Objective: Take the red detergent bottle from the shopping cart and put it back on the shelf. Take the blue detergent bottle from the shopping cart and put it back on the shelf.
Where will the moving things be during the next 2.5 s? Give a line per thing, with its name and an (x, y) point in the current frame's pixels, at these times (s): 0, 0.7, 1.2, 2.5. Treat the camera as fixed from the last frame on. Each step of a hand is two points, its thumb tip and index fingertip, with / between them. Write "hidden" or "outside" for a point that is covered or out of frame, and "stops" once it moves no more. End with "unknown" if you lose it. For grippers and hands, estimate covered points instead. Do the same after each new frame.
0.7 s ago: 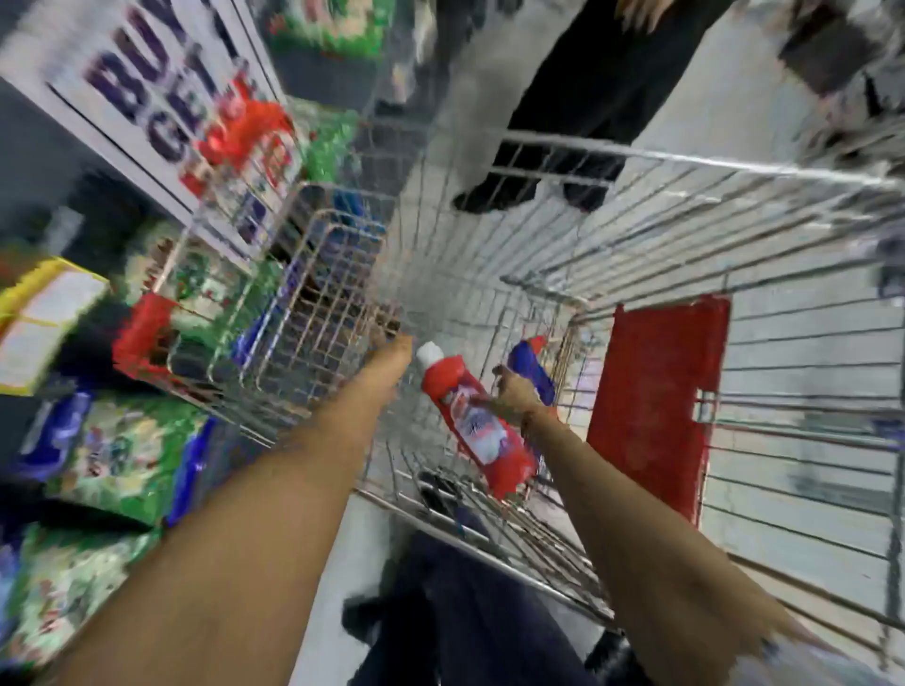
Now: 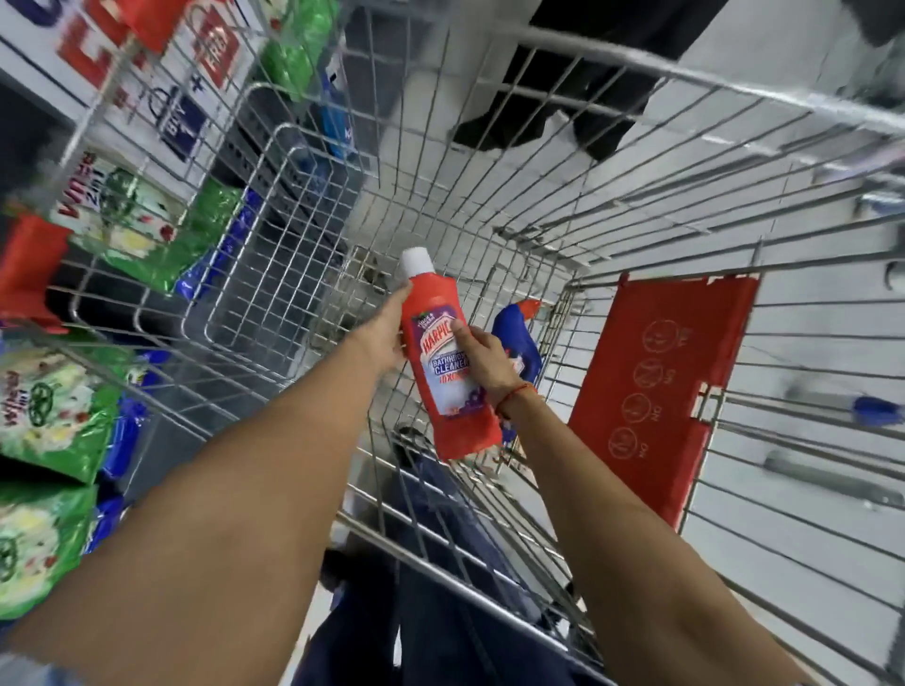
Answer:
red Harpic bottle: (444, 361) outside hidden hidden
right hand: (450, 327)/(441, 344) outside unknown

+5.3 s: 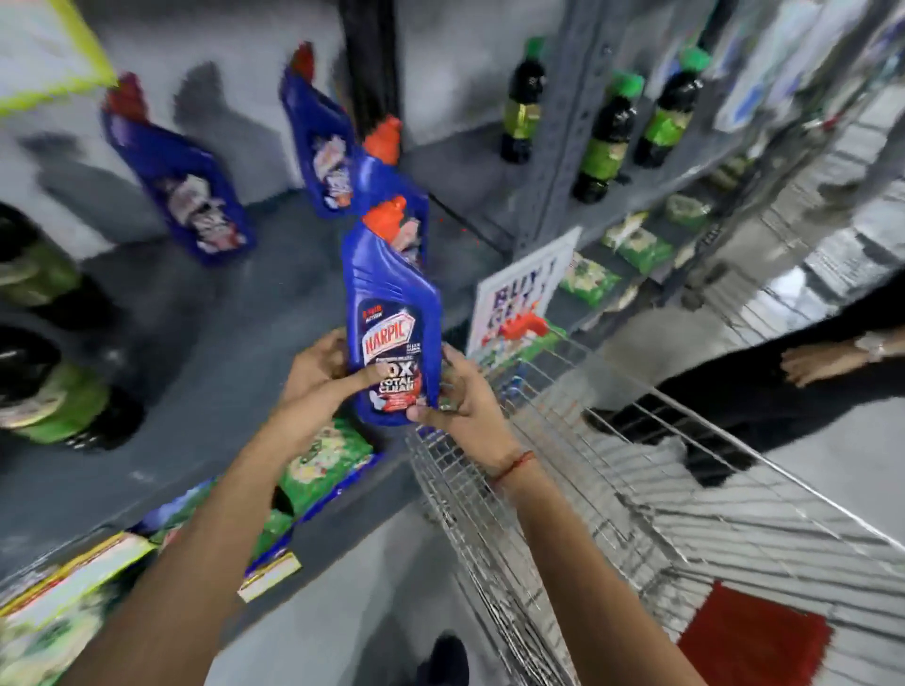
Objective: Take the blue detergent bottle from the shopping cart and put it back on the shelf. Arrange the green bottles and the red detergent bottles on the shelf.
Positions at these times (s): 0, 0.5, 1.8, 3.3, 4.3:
blue Harpic bottle: (392, 322) (233, 282) (249, 283) (278, 291) (278, 291)
dark bottle with green cap: (57, 393) (57, 393) (57, 393) (59, 374) outside
left hand: (385, 373)/(376, 338) (235, 339)/(206, 299) (285, 352)/(257, 325) outside outside
right hand: (417, 422)/(423, 357) (272, 360)/(277, 293) (353, 289)/(419, 247) (57, 462)/(100, 391) outside

